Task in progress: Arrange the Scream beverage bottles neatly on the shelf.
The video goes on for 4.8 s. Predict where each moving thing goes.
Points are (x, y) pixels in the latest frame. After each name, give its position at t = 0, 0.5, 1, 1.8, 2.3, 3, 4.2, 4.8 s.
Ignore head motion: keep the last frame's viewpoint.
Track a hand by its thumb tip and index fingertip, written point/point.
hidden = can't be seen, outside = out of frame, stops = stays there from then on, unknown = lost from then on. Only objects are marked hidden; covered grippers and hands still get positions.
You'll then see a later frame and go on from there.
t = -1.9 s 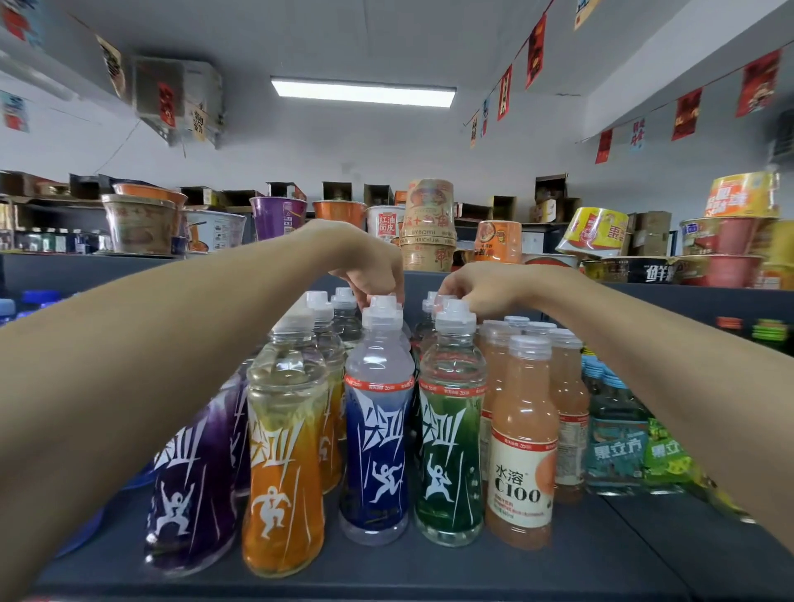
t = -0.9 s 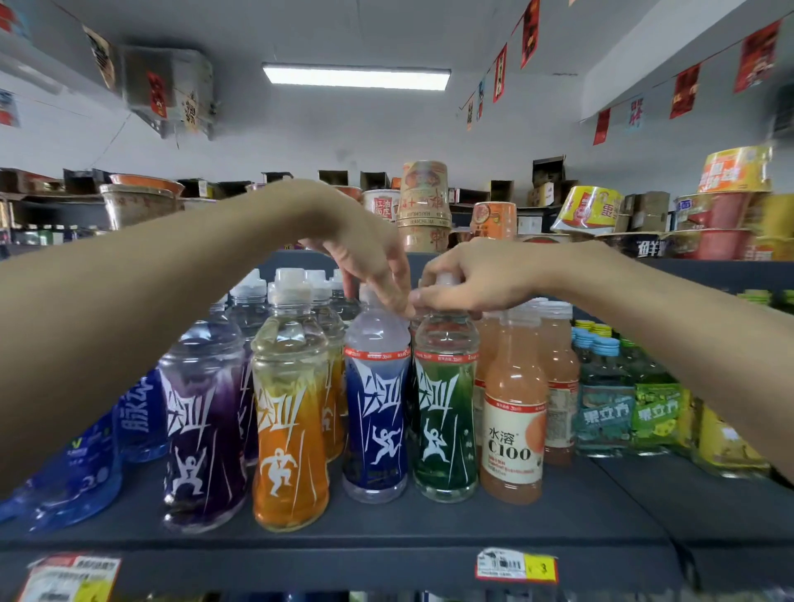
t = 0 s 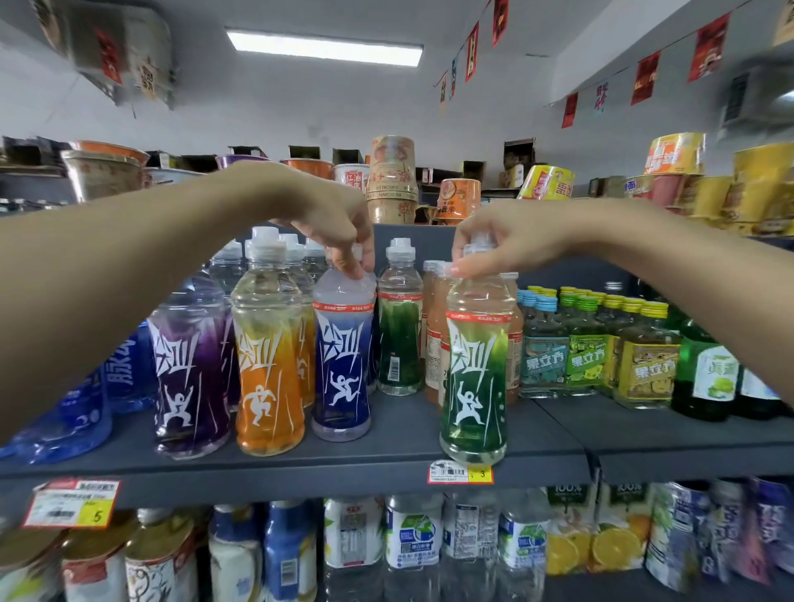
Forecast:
green Scream bottle: (476, 362) (522, 351) (523, 351) (521, 357) stops
left hand: (358, 275)/(363, 275) (360, 276)/(365, 273) (388, 268)/(374, 273) (374, 225)/(370, 225) (341, 231)/(368, 251) (377, 257)/(367, 249) (390, 229)/(371, 233) (372, 291)/(369, 249)
right hand: (447, 269)/(457, 269) (492, 268)/(500, 266) (481, 265)/(483, 257) (395, 256)/(383, 237) (387, 254)/(404, 246) (392, 266)/(405, 242) (409, 266)/(420, 239) (442, 312)/(440, 265)

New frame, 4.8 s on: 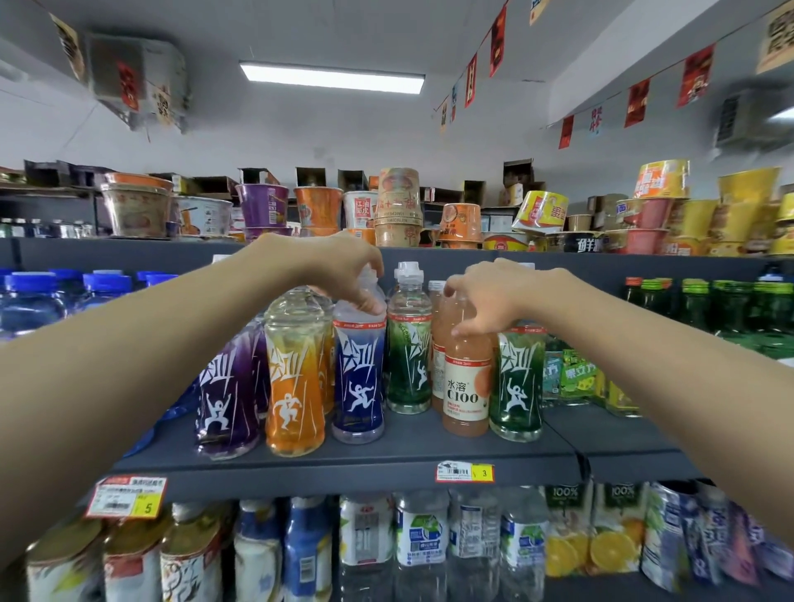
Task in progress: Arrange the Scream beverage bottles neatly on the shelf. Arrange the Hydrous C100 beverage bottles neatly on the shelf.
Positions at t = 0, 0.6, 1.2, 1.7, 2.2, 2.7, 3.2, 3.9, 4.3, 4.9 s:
green Scream bottle: (519, 369) (520, 365) (445, 372) (419, 363) (413, 364) (412, 363) (410, 371) (408, 370) (418, 370) (418, 370)
blue Scream bottle: (359, 365) (359, 363) (359, 364) (358, 364) (361, 368) (353, 369) (351, 372) (349, 371) (416, 344) (416, 344)
left hand: (384, 311)/(381, 273) (372, 338)/(380, 275) (370, 331)/(379, 275) (369, 344)/(379, 268) (374, 338)/(380, 267) (367, 339)/(376, 271) (365, 340)/(378, 265) (363, 344)/(387, 265) (415, 331)/(422, 235) (508, 344)/(489, 292)
right hand: (446, 329)/(444, 287) (509, 289)/(502, 286) (450, 289)/(438, 291) (409, 345)/(401, 268) (407, 345)/(394, 273) (402, 337)/(396, 269) (394, 331)/(397, 258) (392, 338)/(399, 260) (415, 299)/(414, 239) (500, 308)/(492, 281)

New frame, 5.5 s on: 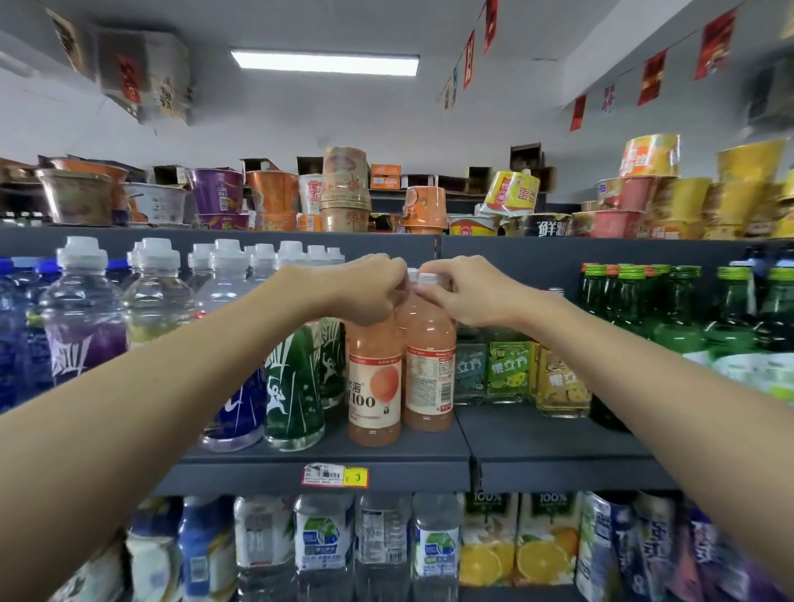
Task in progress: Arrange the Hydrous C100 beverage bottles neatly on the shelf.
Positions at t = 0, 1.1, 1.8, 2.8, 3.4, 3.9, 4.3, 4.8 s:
peach-colored C100 bottle: (375, 370) (458, 367) (480, 363) stops
peach-colored C100 bottle: (429, 360) (511, 363) (528, 362) stops
peach-colored C100 bottle: hidden (379, 358) (379, 358) (379, 358) (368, 346) (378, 353) (384, 357) (377, 358)
left hand: (403, 292)/(402, 293) (480, 347)/(471, 271) (495, 372)/(489, 270) (447, 342)/(438, 260) (372, 297)/(380, 269) (408, 284)/(366, 284) (395, 317)/(404, 288) (392, 325)/(393, 286)
right hand: (415, 284)/(416, 288) (502, 319)/(501, 272) (513, 330)/(513, 267) (482, 291)/(482, 234) (423, 292)/(415, 260) (430, 289)/(427, 268) (427, 291)/(423, 274) (437, 297)/(457, 297)

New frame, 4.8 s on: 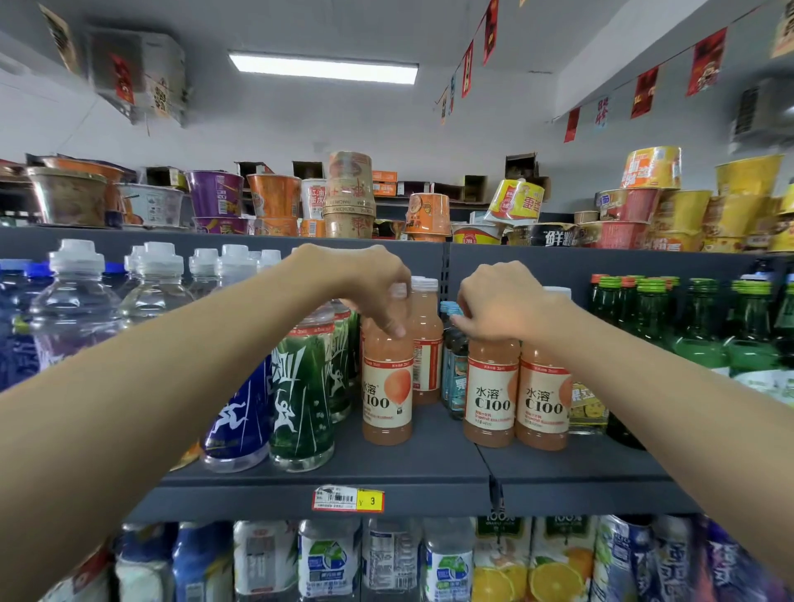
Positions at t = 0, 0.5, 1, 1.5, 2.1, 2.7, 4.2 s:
peach-colored C100 bottle: (387, 371) (369, 373) stops
left hand: (404, 337)/(404, 296) (393, 333)/(375, 294) (408, 265)/(392, 267) (393, 295)/(392, 281) (394, 294)/(394, 288) (395, 292)/(385, 281) (410, 282)/(398, 270)
right hand: (450, 308)/(469, 308) (456, 313)/(470, 310) (438, 298)/(429, 267) (425, 290)/(408, 270) (408, 285)/(437, 286) (416, 295)/(412, 271) (420, 300)/(429, 272)

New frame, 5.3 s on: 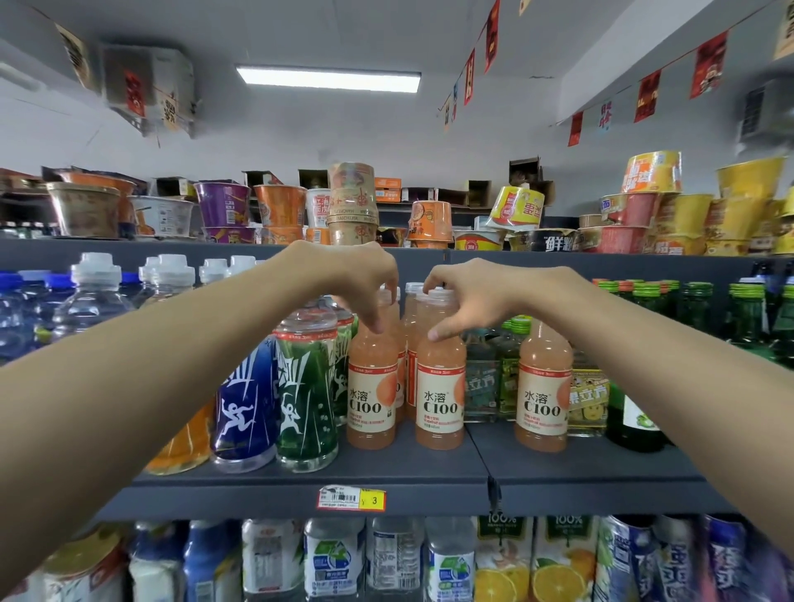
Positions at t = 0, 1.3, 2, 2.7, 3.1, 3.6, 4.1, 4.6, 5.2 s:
peach-colored C100 bottle: (543, 381) (543, 381) (460, 400) (376, 396) stops
left hand: (384, 328)/(394, 293) (400, 326)/(409, 287) (396, 310)/(401, 271) (360, 336)/(376, 295) (369, 386)/(374, 291) (386, 410)/(399, 279) stops
right hand: (426, 332)/(423, 287) (472, 286)/(477, 253) (437, 311)/(438, 303) (366, 365)/(370, 281) (360, 366)/(383, 283) (415, 338)/(427, 272) (415, 345)/(431, 287) (421, 340)/(432, 286) (430, 346)/(431, 291)

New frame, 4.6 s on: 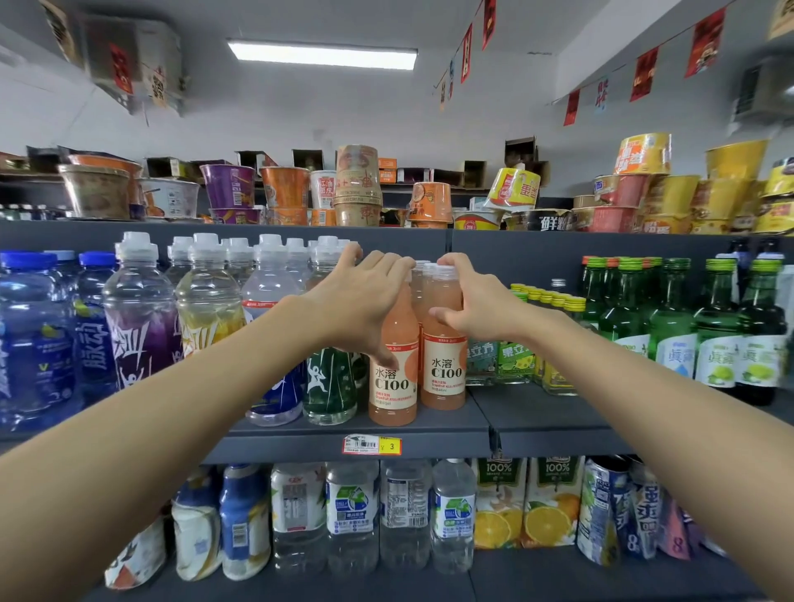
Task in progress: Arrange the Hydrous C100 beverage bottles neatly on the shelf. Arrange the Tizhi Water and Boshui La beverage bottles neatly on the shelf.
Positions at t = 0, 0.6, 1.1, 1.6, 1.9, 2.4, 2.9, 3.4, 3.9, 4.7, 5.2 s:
small clear water bottle with blue-green label: (453, 516) (453, 516) (453, 516) (453, 516) (453, 516) (453, 516) (453, 516) (453, 516) (460, 511) (478, 522) (499, 527)
left hand: (401, 368)/(409, 256) (403, 369)/(412, 258) (404, 369)/(413, 259) (405, 369)/(414, 258) (408, 373)/(408, 257) (402, 534)/(394, 496) (426, 570)/(396, 514) (437, 544)/(397, 459) (441, 527)/(397, 456) (438, 544)/(379, 527) (444, 538)/(382, 531)
right hand: (430, 310)/(439, 261) (439, 314)/(439, 265) (440, 314)/(443, 258) (438, 316)/(444, 257) (436, 331)/(473, 262) (475, 527)/(492, 493) (449, 562)/(479, 518) (434, 520)/(481, 484) (448, 517)/(484, 496) (462, 533)/(498, 518) (478, 547)/(518, 522)

